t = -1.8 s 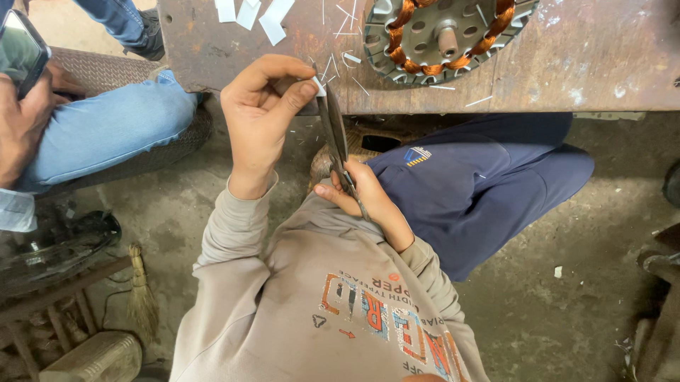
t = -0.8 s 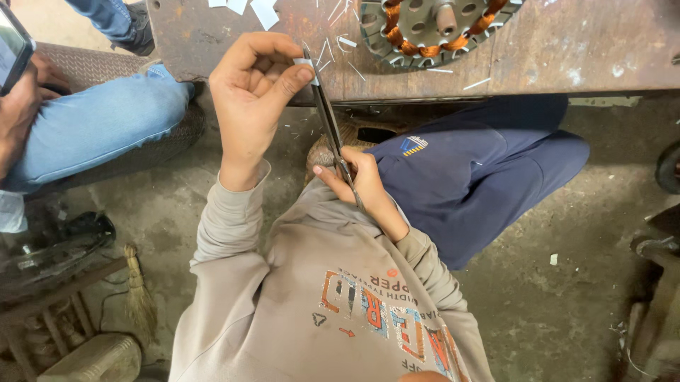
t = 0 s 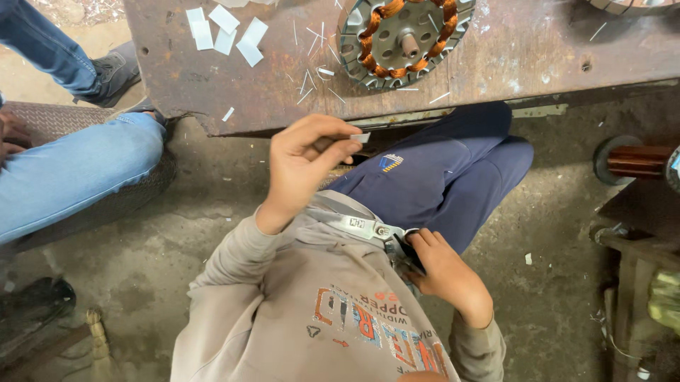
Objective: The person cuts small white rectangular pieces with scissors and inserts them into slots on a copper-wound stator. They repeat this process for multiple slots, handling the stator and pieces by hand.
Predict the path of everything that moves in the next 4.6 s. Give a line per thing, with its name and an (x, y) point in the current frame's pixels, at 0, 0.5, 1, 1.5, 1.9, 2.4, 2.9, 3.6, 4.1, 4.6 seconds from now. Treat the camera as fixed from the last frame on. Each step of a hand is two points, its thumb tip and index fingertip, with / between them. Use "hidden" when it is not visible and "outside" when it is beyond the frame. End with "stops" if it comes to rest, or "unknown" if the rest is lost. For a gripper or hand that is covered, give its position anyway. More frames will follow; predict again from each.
small white rectangular piece: (360, 138) (399, 167) (403, 161) (395, 167) (370, 166) (343, 53) (354, 28) outside outside outside
copper-wound stator: (406, 38) (406, 38) (406, 38) (406, 38) (406, 38) (414, 22) outside outside outside outside
left hand: (351, 149)/(352, 135) (389, 173)/(395, 164) (394, 170)/(398, 160) (387, 174)/(386, 174) (364, 164)/(346, 164) (349, 86)/(339, 36) (367, 28)/outside (372, 12)/outside (379, 14)/outside (370, 14)/outside
right hand: (403, 273)/(403, 240) (404, 177)/(407, 164) (409, 168)/(412, 157) (403, 173)/(405, 165) (371, 180)/(376, 157) (351, 63)/(348, 53) outside outside outside (400, 11)/outside

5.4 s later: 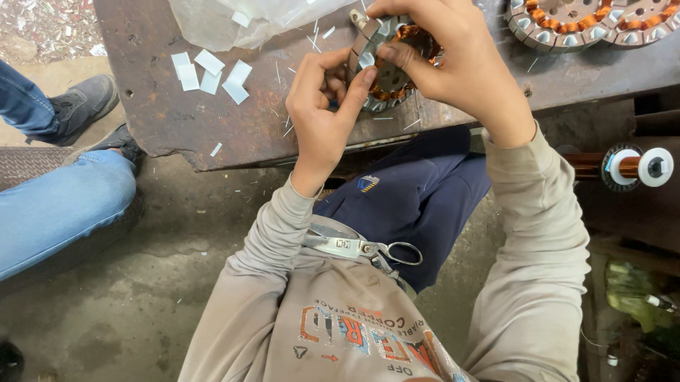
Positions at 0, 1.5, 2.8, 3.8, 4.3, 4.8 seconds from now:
large metal scissors: (364, 247) (364, 247) (354, 236) (307, 208) stops
small white rectangular piece: (235, 91) (235, 91) (253, 148) (290, 172) (283, 176) (277, 180)
copper-wound stator: (402, 58) (397, 57) (381, 90) stops
left hand: (369, 71)/(353, 53) (365, 72)/(356, 45) (259, 153)/(251, 139) (283, 175)/(280, 165) (283, 178)/(280, 166) (283, 186)/(274, 165)
right hand: (387, 53)/(381, 15) (379, 58)/(404, 4) (349, 276)/(366, 264) (287, 230)/(309, 215) (290, 221)/(311, 214) (294, 223)/(311, 218)

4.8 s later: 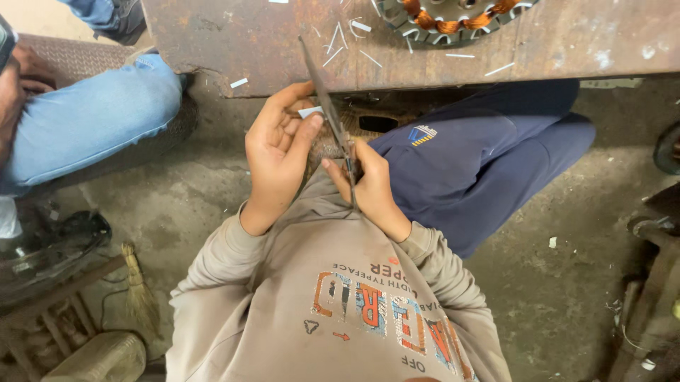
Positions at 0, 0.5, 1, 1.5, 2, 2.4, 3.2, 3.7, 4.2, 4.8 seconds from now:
large metal scissors: (343, 143) (361, 220) (378, 195) (443, 205) (526, 233) (499, 212) (480, 193) (480, 180) (470, 163) (457, 161)
small white rectangular piece: (310, 111) (367, 167) (407, 152) (467, 145) (520, 200) (481, 180) (477, 167) (475, 161) (466, 149) (457, 148)
left hand: (313, 120)/(306, 93) (354, 144)/(374, 146) (403, 137)/(413, 143) (461, 136)/(479, 138) (517, 192)/(529, 180) (394, 148)/(402, 144) (398, 163)/(429, 147) (409, 161)/(427, 149) (355, 169)/(367, 146) (349, 156)/(345, 132)
right hand: (326, 162)/(346, 160) (404, 245)/(416, 211) (432, 213)/(446, 193) (397, 268)/(458, 186) (509, 196)/(507, 190) (488, 177)/(483, 177) (488, 157)/(486, 156) (484, 154)/(476, 152) (478, 148)/(474, 147) (469, 141)/(465, 141)

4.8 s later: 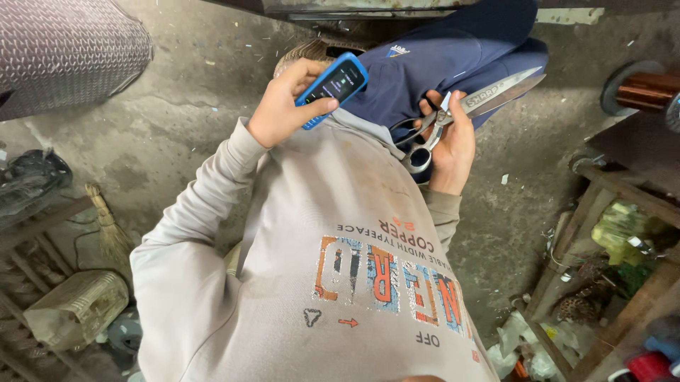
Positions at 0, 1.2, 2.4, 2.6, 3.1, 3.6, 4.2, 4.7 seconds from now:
large metal scissors: (446, 117) (440, 122) outside outside outside (466, 151) (429, 180) (411, 166)
small white rectangular piece: (446, 102) (442, 107) outside outside (625, 132) (585, 60) outside hidden
blue keypad mobile phone: (331, 90) (394, 80) hidden hidden hidden hidden hidden hidden
left hand: (333, 105)/(328, 77) (375, 121)/(384, 28) outside unknown
right hand: (459, 96)/(455, 95) (454, 103)/(442, 102) outside outside (675, 180)/outside (387, 165)/(395, 114) (412, 259)/(415, 191) (395, 268)/(383, 202)

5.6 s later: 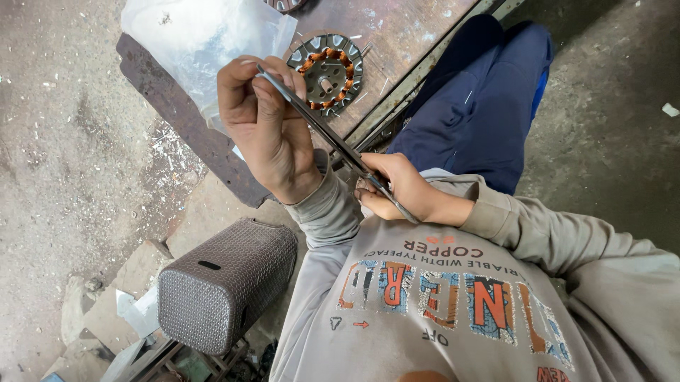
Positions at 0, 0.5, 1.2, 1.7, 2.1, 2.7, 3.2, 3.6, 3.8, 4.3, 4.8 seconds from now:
large metal scissors: (353, 161) (370, 148) (385, 135) (374, 141) (362, 151) (374, 148) (369, 151) (373, 149) (379, 144) (383, 137) (399, 134)
small white rectangular piece: (271, 81) (275, 54) (278, 33) (270, 25) (268, 40) (309, 47) (305, 52) (314, 56) (330, 67) hidden hidden
left hand: (266, 85)/(261, 75) (261, 63)/(253, 50) (280, 30)/(267, 14) (284, 42)/(261, 20) (270, 54)/(254, 22) (304, 62)/(286, 41) (302, 68)/(283, 45) (315, 70)/(297, 47) (330, 78)/(313, 58) (314, 90)/(303, 78) (314, 116)/(295, 114)
right hand: (360, 198)/(360, 188) (359, 195)/(364, 161) (358, 177)/(381, 169) (358, 187)/(379, 175) (355, 192)/(382, 183) (362, 181)/(384, 179) (360, 176)/(386, 180) (354, 187)/(363, 165) (358, 182)/(361, 158) (362, 173)/(400, 155) (392, 155)/(421, 143)

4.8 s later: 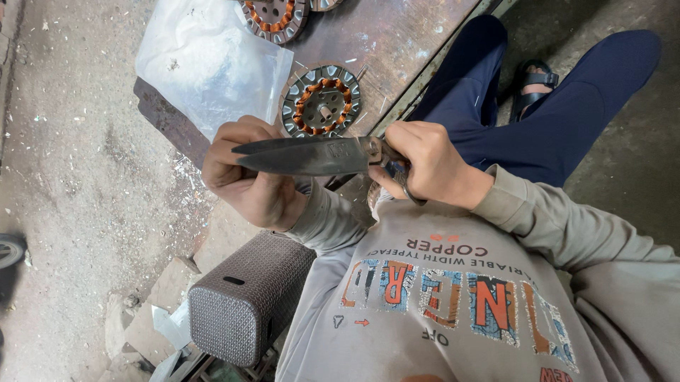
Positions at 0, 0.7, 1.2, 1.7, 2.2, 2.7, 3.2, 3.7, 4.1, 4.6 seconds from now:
large metal scissors: (372, 152) (366, 152) (364, 146) (352, 155) (359, 158) (362, 164) (468, 151) (472, 147) stops
small white rectangular piece: hidden (272, 126) (266, 118) (251, 90) (273, 100) (270, 109) (341, 117) (418, 95) (402, 94) (374, 113)
left hand: (275, 158)/(261, 158) (268, 133)/(247, 123) (274, 116)/(250, 115) (242, 95)/(232, 89) (281, 110)/(254, 92) (266, 120)/(245, 106) (350, 120)/(341, 114) (413, 103)/(409, 93) (396, 107)/(393, 95) (370, 123)/(366, 112)
right hand: (375, 171)/(398, 155) (356, 195)/(380, 163) (357, 190)/(378, 165) (360, 206)/(387, 185) (359, 198)/(389, 187) (360, 188)/(383, 185) (508, 162)/(503, 148) (438, 110)/(437, 94) (418, 98)/(418, 82) (382, 109)/(381, 102)

